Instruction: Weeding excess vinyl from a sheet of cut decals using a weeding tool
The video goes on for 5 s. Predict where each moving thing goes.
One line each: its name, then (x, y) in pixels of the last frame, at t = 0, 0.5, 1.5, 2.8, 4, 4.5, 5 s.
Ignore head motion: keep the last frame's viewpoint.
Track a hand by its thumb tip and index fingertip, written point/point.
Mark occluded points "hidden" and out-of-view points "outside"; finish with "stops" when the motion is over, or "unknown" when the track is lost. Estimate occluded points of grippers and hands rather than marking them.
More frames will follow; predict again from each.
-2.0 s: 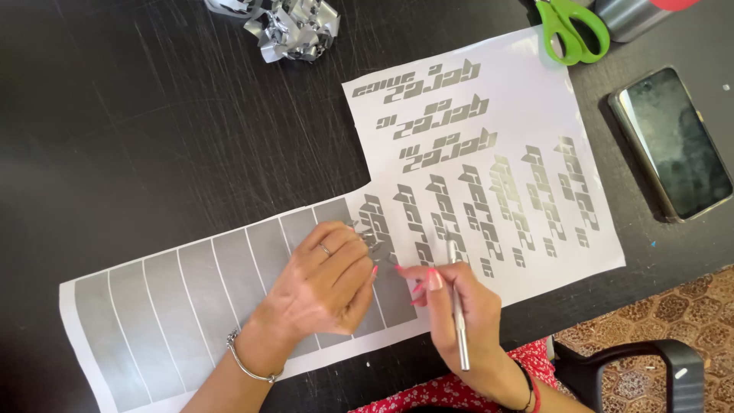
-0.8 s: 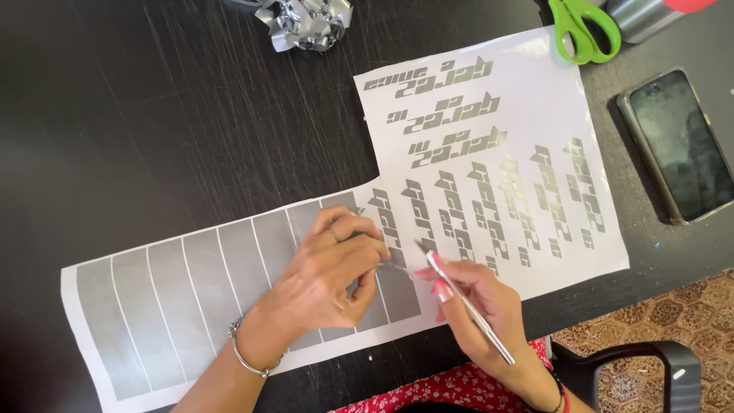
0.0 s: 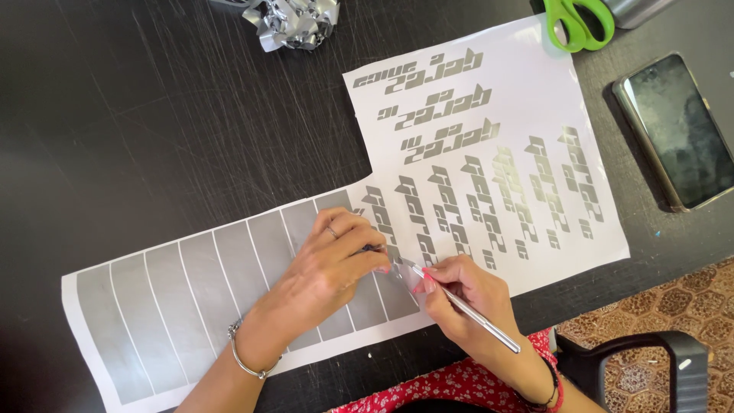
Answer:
silver craft knife: (461, 304) (461, 307) (454, 308) (468, 327) (429, 330) (426, 322) (483, 287)
silver excess vinyl strip: (392, 281) (392, 280) (393, 289) (395, 296) (390, 289) stops
left hand: (369, 246)/(383, 267) (359, 249)/(377, 269) (370, 250)/(378, 270) (385, 270)/(386, 267) (377, 255)/(392, 257) (353, 255)/(383, 280) (351, 258)/(380, 283)
right hand: (421, 285)/(422, 289) (425, 289)/(425, 288) (425, 285)/(422, 286) (431, 305)/(430, 309) (406, 299)/(415, 314) (406, 297)/(407, 297) (454, 265)/(461, 252)

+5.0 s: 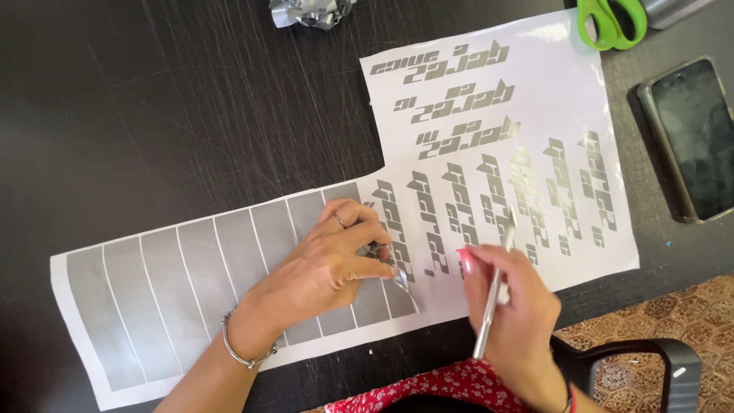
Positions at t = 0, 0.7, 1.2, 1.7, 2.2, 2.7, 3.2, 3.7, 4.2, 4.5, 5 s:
silver craft knife: (494, 289) (448, 204) (434, 202) (453, 187) (435, 196) (427, 208) (395, 215) stops
silver excess vinyl strip: (398, 287) (401, 291) (404, 289) (404, 283) (400, 296) (402, 297) (406, 298) (403, 296) (405, 298) (406, 302) (406, 321)
left hand: (360, 252)/(390, 280) (353, 249)/(407, 275) (359, 274)/(393, 278) (408, 297)/(414, 285) (398, 318)/(412, 292) (403, 319)/(416, 294) (407, 320)/(419, 300) (409, 315)/(415, 300) (414, 317)/(417, 309) (412, 318)/(415, 309) (415, 353)/(416, 355)
right hand: (465, 265)/(474, 253) (415, 234)/(419, 239) (402, 230)/(411, 237) (424, 201)/(434, 233) (411, 224)/(416, 244) (406, 241)/(411, 250) (386, 249)/(410, 255) (387, 247)/(399, 254) (385, 251)/(409, 254) (384, 250)/(426, 246) (384, 253)/(429, 244)

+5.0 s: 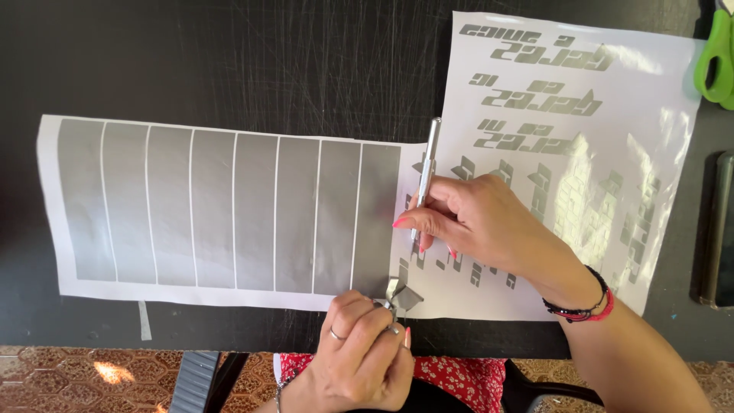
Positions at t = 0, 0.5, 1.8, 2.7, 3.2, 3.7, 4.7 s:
silver craft knife: (424, 184) (423, 186) (425, 194) (425, 192) (425, 195) (423, 195) (527, 165)
silver excess vinyl strip: (399, 298) (295, 317) hidden outside outside hidden hidden
left hand: (398, 332)/(397, 334) (291, 308)/(285, 327) unknown
right hand: (400, 224)/(448, 232) (399, 227)/(444, 237) (400, 228)/(437, 238) (399, 232)/(436, 241) (401, 231)/(431, 244) (400, 233)/(415, 239) (506, 185)/(490, 188)

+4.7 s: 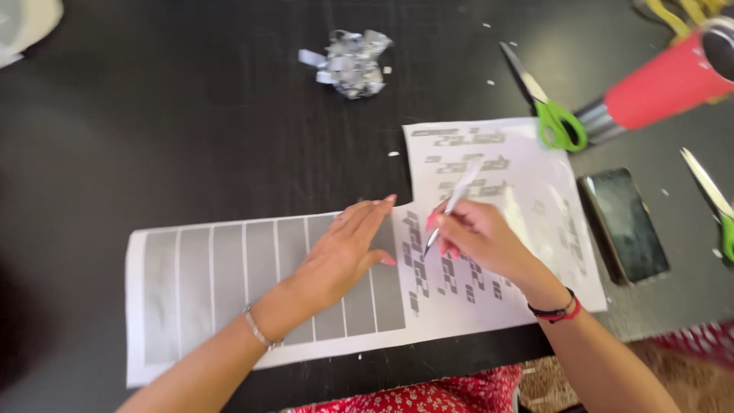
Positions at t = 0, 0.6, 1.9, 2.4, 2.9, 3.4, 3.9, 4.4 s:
silver craft knife: (452, 204) (653, 235) (650, 128) (608, 62) (629, 131) (473, 192) (472, 195) (467, 199)
black smartphone: (625, 226) (624, 206) (464, 29) stops
red and steel tumbler: (659, 86) (659, 86) (662, 82) (625, 10) (596, 28) stops
green-handled scissors: (548, 110) (548, 110) (548, 110) (548, 110) (590, 104) stops
left hand: (393, 262)/(392, 203) (388, 265)/(397, 222) (398, 270)/(402, 229) (411, 267)/(419, 231) (414, 269)/(416, 225) (419, 259)/(413, 247) (414, 257)/(411, 245) (418, 256)/(415, 232)
right hand: (443, 220)/(435, 226) (595, 231)/(652, 225) (606, 105)/(669, 89) (565, 54)/(608, 43) (610, 115)/(619, 118) (456, 188)/(449, 203) (455, 193)/(455, 207) (451, 196)/(444, 212)

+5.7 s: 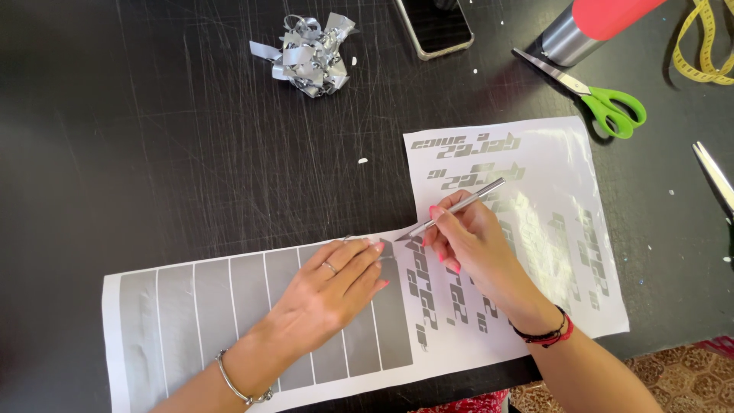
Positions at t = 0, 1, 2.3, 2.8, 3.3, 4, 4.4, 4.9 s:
silver craft knife: (452, 210) (446, 211) (439, 222) (438, 223) (443, 227) (470, 204) (448, 385) (422, 360)
silver excess vinyl strip: (390, 301) (390, 299) (393, 304) (391, 301) (393, 298) (391, 327) (386, 345) (384, 342)
left hand: (387, 278)/(376, 268) (336, 265)/(354, 283) (385, 275)/(377, 284) (388, 311)/(381, 317) (387, 306)/(383, 310) (376, 279)/(408, 292) (382, 305)/(401, 312) (378, 293)/(399, 292)
right hand: (434, 207)/(437, 222) (422, 211)/(427, 232) (417, 226)/(425, 240) (418, 228)/(426, 242) (422, 231)/(430, 243) (452, 204)/(448, 214) (421, 352)/(420, 348) (403, 341)/(405, 329)

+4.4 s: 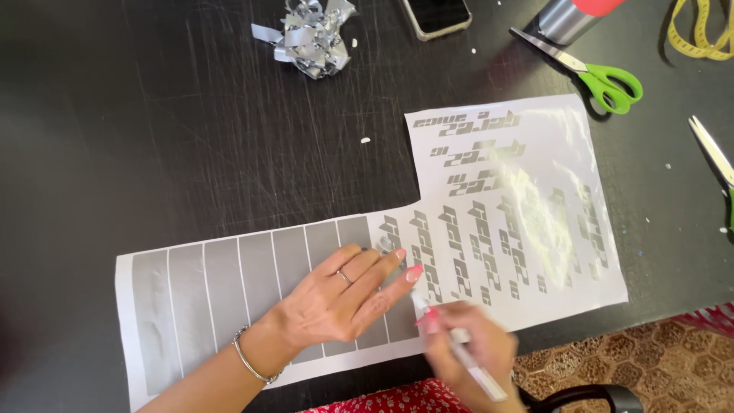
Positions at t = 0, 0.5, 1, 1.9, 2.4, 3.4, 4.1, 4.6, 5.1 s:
silver craft knife: (459, 348) (432, 328) (430, 327) (437, 335) (426, 322) (451, 343) (423, 209) stops
silver excess vinyl strip: (398, 312) (396, 313) (395, 311) (392, 269) (397, 296) (392, 275) (397, 273) (400, 267) (407, 285)
left hand: (394, 270)/(414, 271) (389, 260)/(411, 256) (386, 265)/(405, 259) (412, 316)/(421, 298) (377, 261)/(397, 256) (403, 311)/(406, 306) (412, 312)/(414, 306) (427, 307)/(437, 301) (440, 336)/(446, 332)
right hand: (432, 319)/(430, 315) (413, 310)/(415, 299) (408, 310)/(411, 300) (416, 311)/(421, 312) (414, 311)/(415, 303) (427, 311)/(428, 309) (391, 251)/(412, 231) stops

